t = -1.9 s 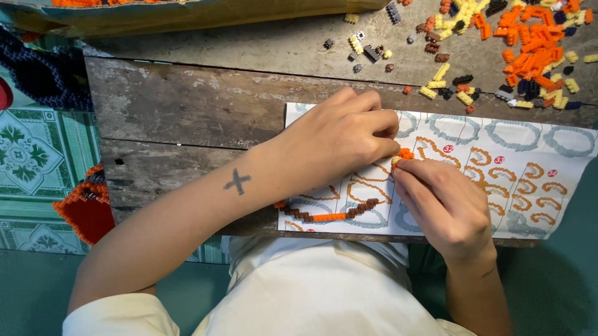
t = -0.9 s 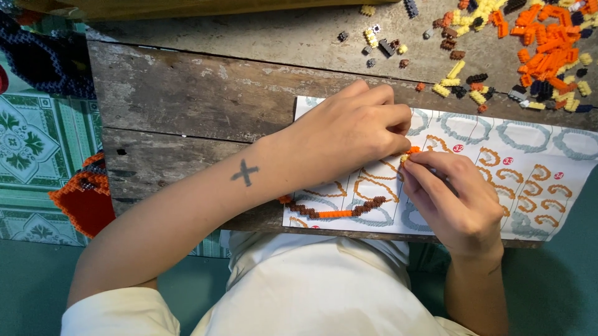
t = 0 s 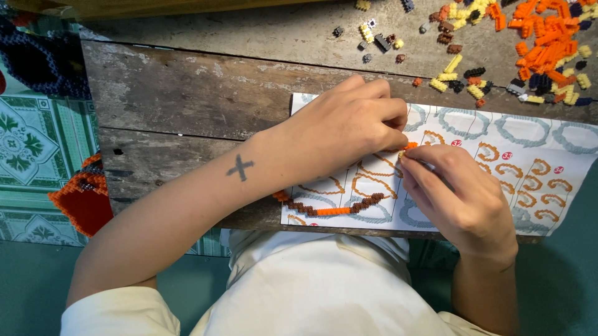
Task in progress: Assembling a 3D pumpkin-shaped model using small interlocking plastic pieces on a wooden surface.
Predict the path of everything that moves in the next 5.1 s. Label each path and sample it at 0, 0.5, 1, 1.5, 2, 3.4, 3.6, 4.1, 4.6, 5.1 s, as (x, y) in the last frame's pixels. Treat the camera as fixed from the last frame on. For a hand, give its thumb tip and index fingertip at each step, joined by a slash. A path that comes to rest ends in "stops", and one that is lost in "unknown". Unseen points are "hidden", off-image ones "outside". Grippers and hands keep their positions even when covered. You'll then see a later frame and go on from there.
orange and brown brick ring: (333, 212) (335, 213) (348, 209) (348, 211) (355, 210) (373, 225) stops
short orange brick: hidden hidden hidden hidden hidden hidden hidden hidden (529, 36) (426, 149)
left hand: (389, 147)/(394, 145) (378, 123)/(393, 112) (336, 218)/(344, 194) (369, 142)/(403, 125) (352, 103)/(376, 89) (371, 139)/(373, 132) (373, 139)/(371, 133) (372, 139)/(377, 130) (368, 141)/(378, 130) (380, 143)/(396, 128)
right hand: (408, 173)/(404, 160) (427, 174)/(425, 164) (444, 168)/(448, 158) (443, 175)/(448, 171) (442, 170)/(447, 164) (403, 156)/(411, 152) (403, 156)/(411, 150) (404, 157)/(405, 147) (541, 42)/(550, 26) (432, 160)/(437, 149)

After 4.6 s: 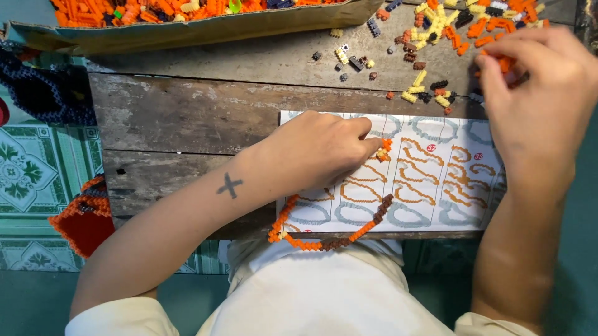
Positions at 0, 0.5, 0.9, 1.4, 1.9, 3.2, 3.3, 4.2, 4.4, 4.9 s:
orange and brown brick ring: (362, 231) (362, 234) (363, 233) (361, 233) (361, 232) (361, 238) (353, 233) (310, 197) stops
short orange brick: (482, 56) (405, 160) (387, 162) (386, 161) (386, 161) (391, 174) (396, 174) (381, 161) stops
tiny orange brick: hidden hidden hidden hidden hidden hidden hidden (468, 54) (461, 62) (403, 171)
left hand: (349, 156)/(358, 146) (359, 157)/(372, 142) (360, 156)/(368, 144) (359, 157)/(367, 147) (360, 156)/(365, 148) (278, 229)/(278, 209) (271, 217)/(274, 198) (251, 128)/(254, 110) (268, 171)/(275, 162) (343, 236)/(351, 208)
right hand: (489, 62)/(493, 49) (409, 170)/(411, 159) (391, 173)/(394, 164) (388, 176)/(390, 166) (387, 175)/(389, 166) (389, 176)/(411, 161) (396, 180)/(417, 150) (477, 62)/(476, 42) (470, 69)/(479, 59) (408, 191)/(406, 177)

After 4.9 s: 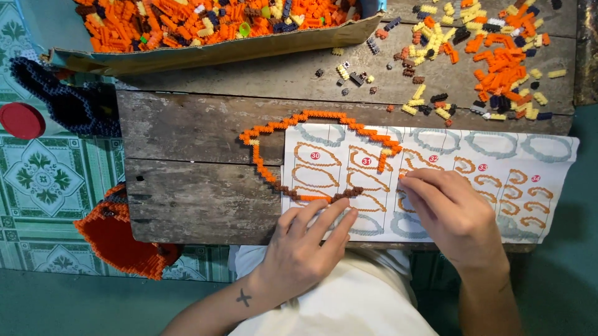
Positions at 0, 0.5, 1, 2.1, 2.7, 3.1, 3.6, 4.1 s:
tiny orange brick: (403, 175) (389, 185) (380, 188) (360, 190) (361, 189) (360, 190) (360, 191) hidden
right hand: (408, 194)/(406, 180) (397, 199)/(396, 188) (387, 203)/(385, 191) (369, 204)/(367, 193) (371, 210)/(366, 194) (371, 211)/(365, 196) stops

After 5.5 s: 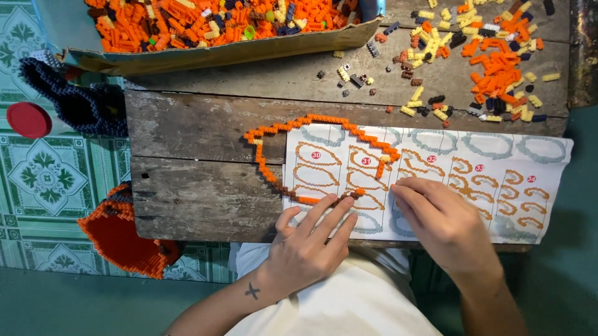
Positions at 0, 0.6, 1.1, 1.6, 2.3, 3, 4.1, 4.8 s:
tiny orange brick: hidden hidden hidden hidden (475, 82) hidden (398, 192) (366, 192)
right hand: (402, 203)/(398, 188) (374, 203)/(375, 194) (371, 204)/(370, 192) (372, 205)/(367, 193) (484, 98)/(484, 89) (426, 181)/(420, 168) (410, 210)/(402, 202) (380, 199)/(379, 196)

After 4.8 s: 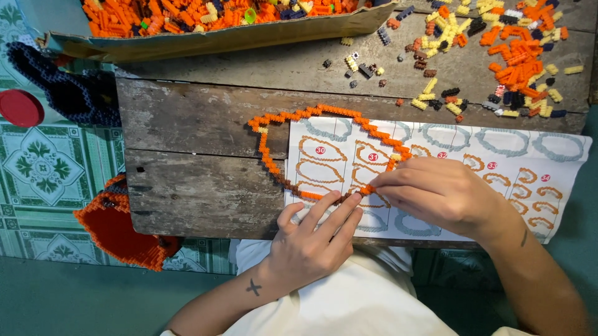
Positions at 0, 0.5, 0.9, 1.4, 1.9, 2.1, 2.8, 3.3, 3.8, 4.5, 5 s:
short orange brick: hidden hidden (487, 41) (487, 41) (489, 42) (486, 43) (410, 190) (407, 190) (391, 195) (384, 183) (384, 183)
left hand: (348, 232)/(358, 208) (349, 231)/(357, 208) (346, 232)/(357, 209) (348, 231)/(357, 208) (349, 231)/(363, 205) (351, 235)/(361, 199) (358, 233)/(368, 190) (356, 230)/(363, 197) stops
right hand: (386, 195)/(386, 192) (390, 194)/(384, 187) (387, 195)/(388, 190) (388, 201)/(383, 191) (502, 43)/(506, 24) (499, 46)/(505, 29) (415, 209)/(415, 199) (410, 207)/(410, 196) (395, 206)/(396, 201) (386, 200)/(385, 191) (390, 197)/(390, 190)

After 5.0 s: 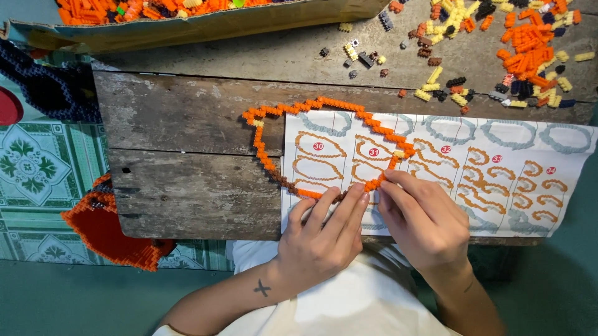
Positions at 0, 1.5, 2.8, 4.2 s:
short orange brick: (382, 177) (378, 178) (392, 174) (391, 187)
left hand: (354, 225)/(362, 193) (354, 225)/(362, 193) (369, 222)/(379, 183) (253, 167)/(242, 106)
right hand: (387, 190)/(387, 183) (383, 207)/(380, 183) (396, 183)/(398, 170) (403, 179)/(407, 168)

